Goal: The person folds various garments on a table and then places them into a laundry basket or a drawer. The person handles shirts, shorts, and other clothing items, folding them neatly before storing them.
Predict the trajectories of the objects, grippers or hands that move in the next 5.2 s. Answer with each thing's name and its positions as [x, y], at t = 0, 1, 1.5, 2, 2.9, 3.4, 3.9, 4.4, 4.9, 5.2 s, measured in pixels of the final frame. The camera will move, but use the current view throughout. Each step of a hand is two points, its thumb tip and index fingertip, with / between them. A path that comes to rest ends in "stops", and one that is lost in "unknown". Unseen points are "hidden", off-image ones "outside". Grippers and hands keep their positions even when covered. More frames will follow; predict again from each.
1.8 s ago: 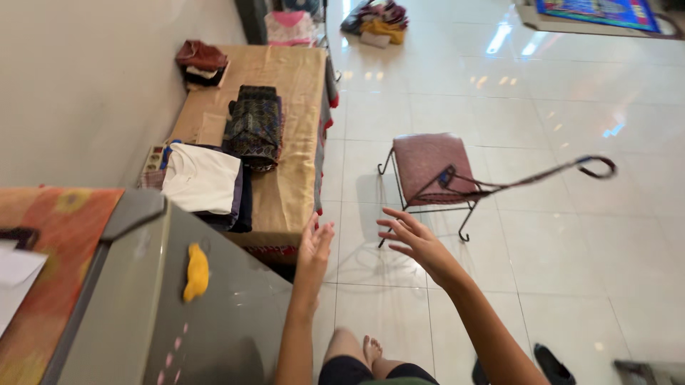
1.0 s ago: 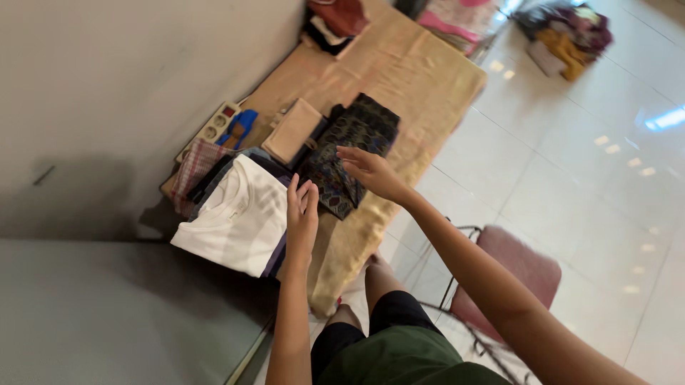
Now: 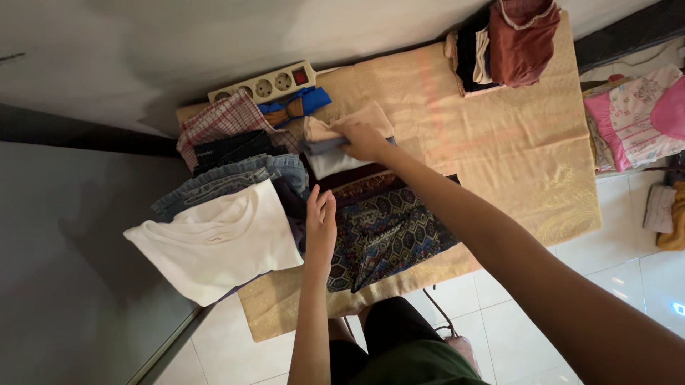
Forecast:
stack of folded peach, blue and white garments: [345, 140] [397, 66] [414, 104] [411, 102] [411, 102] [411, 102] [411, 102] hidden hidden hidden
folded maroon garment: [349, 175] [349, 175] [349, 175] [349, 175] [336, 170] [264, 321] outside outside outside outside
left hand: [329, 200]/[317, 187] [337, 174]/[325, 175] [333, 173]/[320, 176] [329, 177]/[318, 178] [303, 178]/[337, 157] outside/[207, 339] outside outside outside outside
right hand: [342, 148]/[328, 127] [405, 69]/[410, 48] [400, 127]/[401, 97] [338, 180]/[326, 157] [355, 219]/[338, 195] [327, 302]/[276, 324] outside outside outside outside

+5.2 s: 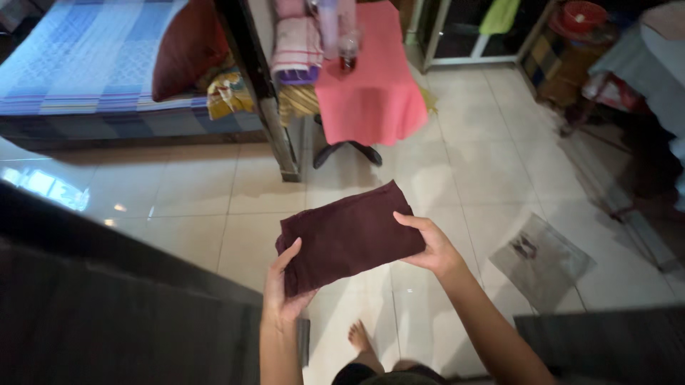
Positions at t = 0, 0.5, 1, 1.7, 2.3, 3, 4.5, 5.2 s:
folded maroon garment: [350, 237] [266, 118] [160, 84] outside outside outside outside outside
left hand: [299, 240]/[310, 230] [216, 120]/[228, 115] [112, 93]/[120, 89] outside outside outside outside outside
right hand: [398, 214]/[382, 212] [297, 92]/[287, 100] [179, 58]/[173, 67] outside outside outside outside outside

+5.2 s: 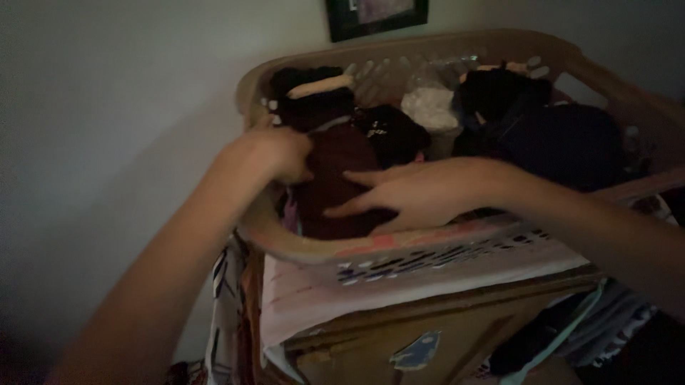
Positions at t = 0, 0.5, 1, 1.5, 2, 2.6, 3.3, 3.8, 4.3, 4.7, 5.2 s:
folded maroon garment: [337, 182] [288, 210] hidden hidden hidden hidden hidden hidden hidden hidden hidden
left hand: [307, 180]/[296, 161] [153, 230]/[169, 150] outside unknown
right hand: [378, 225]/[333, 209] [441, 205]/[426, 102] outside outside outside outside outside outside outside outside outside

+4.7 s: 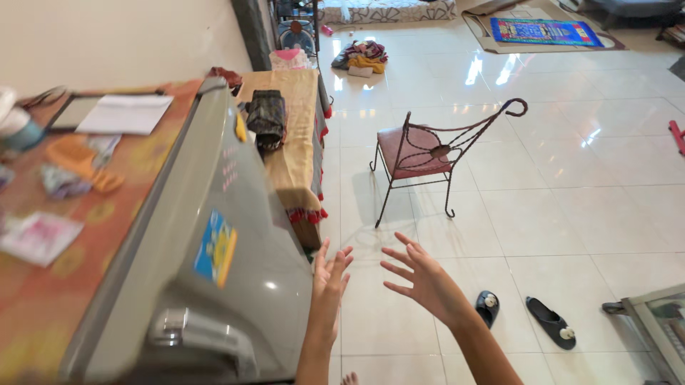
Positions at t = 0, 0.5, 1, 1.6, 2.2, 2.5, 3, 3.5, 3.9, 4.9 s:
stack of folded peach, blue and white garments: hidden [230, 111] [230, 111] [230, 111] [230, 111] [230, 111] [230, 111] [225, 98] [216, 56] [262, 67]
left hand: [339, 253]/[328, 239] [335, 133]/[325, 137] [324, 83]/[315, 90] [280, 51]/[272, 58] [247, 55]/[239, 70] [240, 58]/[234, 75] [239, 86]/[245, 104] [236, 90]/[240, 104] [221, 57]/[221, 69] [295, 81]/[269, 89]
right hand: [412, 247]/[395, 234] [381, 133]/[376, 134] [351, 69]/[346, 74] [303, 35]/[300, 42] [262, 36]/[255, 46] [251, 54]/[246, 62] [241, 122]/[223, 116] [218, 97]/[215, 100] [226, 56]/[207, 51] [243, 61]/[244, 76]

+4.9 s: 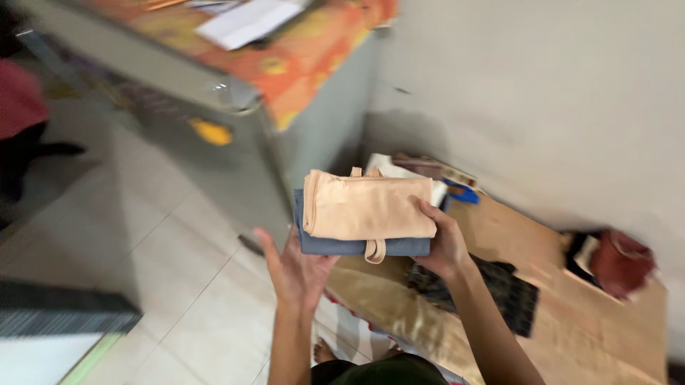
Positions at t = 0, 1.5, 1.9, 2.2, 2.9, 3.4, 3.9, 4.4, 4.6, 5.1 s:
stack of folded peach, blue and white garments: [366, 214] outside outside outside outside outside outside outside outside outside
left hand: [255, 232]/[314, 207] outside outside outside outside outside outside outside outside outside
right hand: [424, 200]/[403, 199] [26, 108]/[38, 126] [15, 68]/[30, 81] [38, 33]/[50, 47] outside outside outside outside outside outside

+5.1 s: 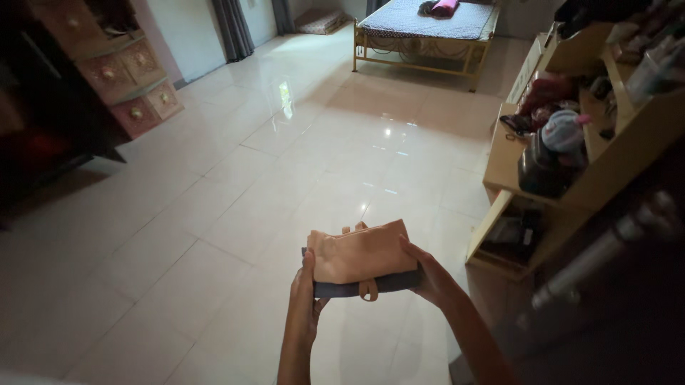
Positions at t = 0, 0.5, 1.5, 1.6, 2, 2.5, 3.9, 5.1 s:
stack of folded peach, blue and white garments: [361, 261] [349, 144] [309, 53] [302, 50] [277, 31] [254, 14] outside [109, 21]
left hand: [305, 252]/[322, 259] [311, 127]/[326, 142] [286, 44]/[293, 57] [280, 41]/[287, 53] [258, 22]/[263, 34] [238, 6]/[242, 18] outside [100, 15]/[92, 14]
right hand: [405, 237]/[385, 246] [378, 132]/[368, 146] [326, 45]/[321, 57] [318, 42]/[314, 54] [290, 24]/[287, 34] [264, 7]/[261, 17] outside [113, 25]/[111, 27]

